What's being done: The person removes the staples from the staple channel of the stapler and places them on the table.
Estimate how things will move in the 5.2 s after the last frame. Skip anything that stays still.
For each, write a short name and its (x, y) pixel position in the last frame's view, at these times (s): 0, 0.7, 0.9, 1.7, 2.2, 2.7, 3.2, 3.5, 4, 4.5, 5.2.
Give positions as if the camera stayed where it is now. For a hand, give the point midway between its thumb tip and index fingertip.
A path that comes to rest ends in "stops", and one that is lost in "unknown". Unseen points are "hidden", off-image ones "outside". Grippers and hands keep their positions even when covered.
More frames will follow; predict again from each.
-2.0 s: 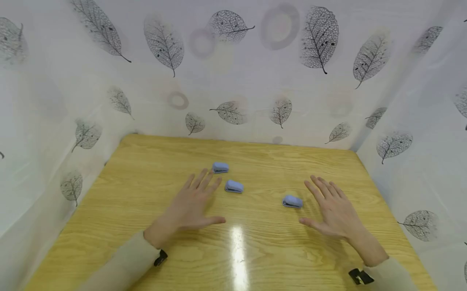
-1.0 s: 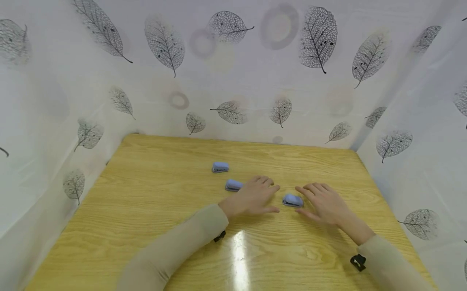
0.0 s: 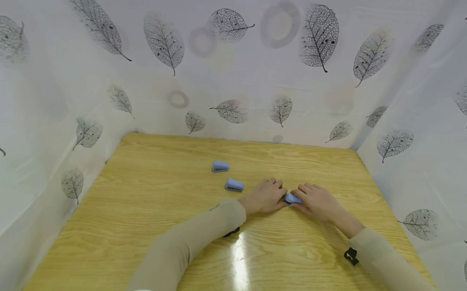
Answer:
right hand: (291, 200) (291, 201) (292, 200) (305, 199) (310, 200) (314, 194) (309, 191) (300, 195) (292, 199) (292, 199) (299, 198)

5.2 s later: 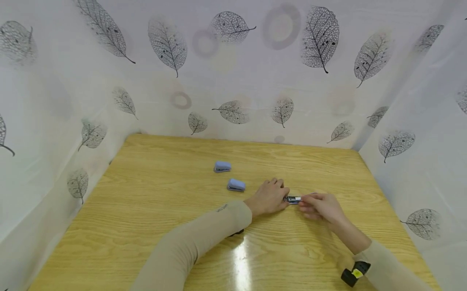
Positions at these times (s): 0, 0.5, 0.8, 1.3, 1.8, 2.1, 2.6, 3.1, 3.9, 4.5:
small blue stapler: (295, 200) (303, 199) (303, 199) (309, 199) stops
small blue stapler: (236, 185) (236, 185) (236, 185) (236, 185) (236, 185) (236, 185) (236, 185) (236, 185) (242, 192) (243, 192)
silver staple strip: (298, 199) (294, 212) stops
left hand: (287, 202) (287, 202) (287, 203) (287, 202) (264, 194) (240, 189) (228, 184) (231, 186) (236, 194) (236, 195)
right hand: (300, 198) (296, 213) (294, 214) (296, 213) (286, 198) (272, 194) (246, 188) (238, 186) (244, 194) (240, 194)

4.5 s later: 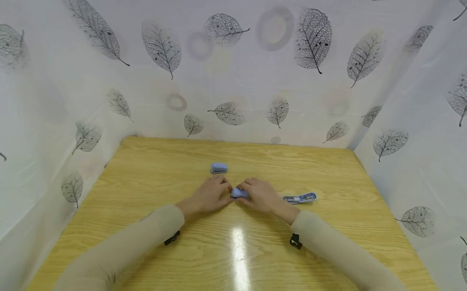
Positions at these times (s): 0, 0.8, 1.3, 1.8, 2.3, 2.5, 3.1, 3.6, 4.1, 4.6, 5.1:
right hand: (236, 195) (236, 195) (237, 193) (242, 192) (252, 191) (255, 193) (259, 195) (261, 188) (250, 196) (243, 196) (240, 196)

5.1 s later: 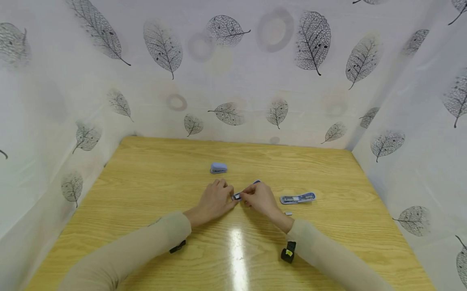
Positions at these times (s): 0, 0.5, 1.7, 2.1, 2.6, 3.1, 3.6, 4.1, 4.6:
small blue stapler: (241, 194) (241, 194) (249, 191) stops
silver staple strip: hidden (238, 196) (249, 206) (244, 212) stops
left hand: (234, 200) (234, 200) (234, 201) (234, 200) (232, 200) (216, 187) (211, 172) (212, 168) (211, 173)
right hand: (240, 195) (240, 195) (252, 203) (246, 211) (246, 204) (233, 180) (224, 169) (224, 167) (222, 171)

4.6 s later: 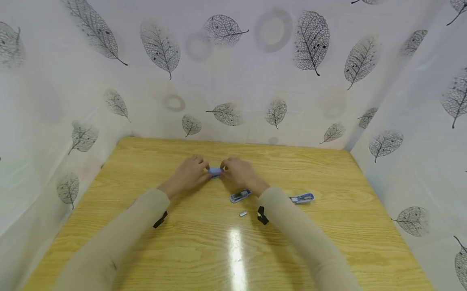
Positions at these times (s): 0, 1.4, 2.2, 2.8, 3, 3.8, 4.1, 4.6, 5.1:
small blue stapler: (215, 172) (207, 191) (207, 191) (207, 190) (208, 189) (211, 188) stops
left hand: (209, 173) (200, 196) stops
right hand: (220, 172) (208, 190) (203, 192) (205, 191) (207, 189) (217, 182) (218, 180) (219, 179) (220, 175)

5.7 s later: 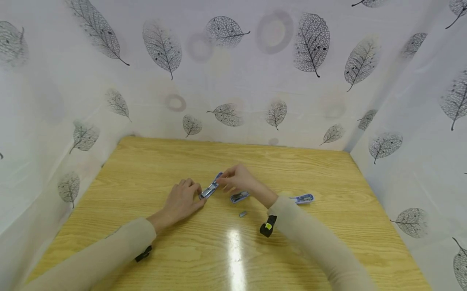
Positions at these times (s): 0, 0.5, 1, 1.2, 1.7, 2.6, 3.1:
silver staple strip: hidden hidden hidden (205, 193) (206, 193) (207, 213) (204, 217)
right hand: (217, 182) (208, 190) (206, 192) (206, 192) (207, 190) (208, 209) (205, 215)

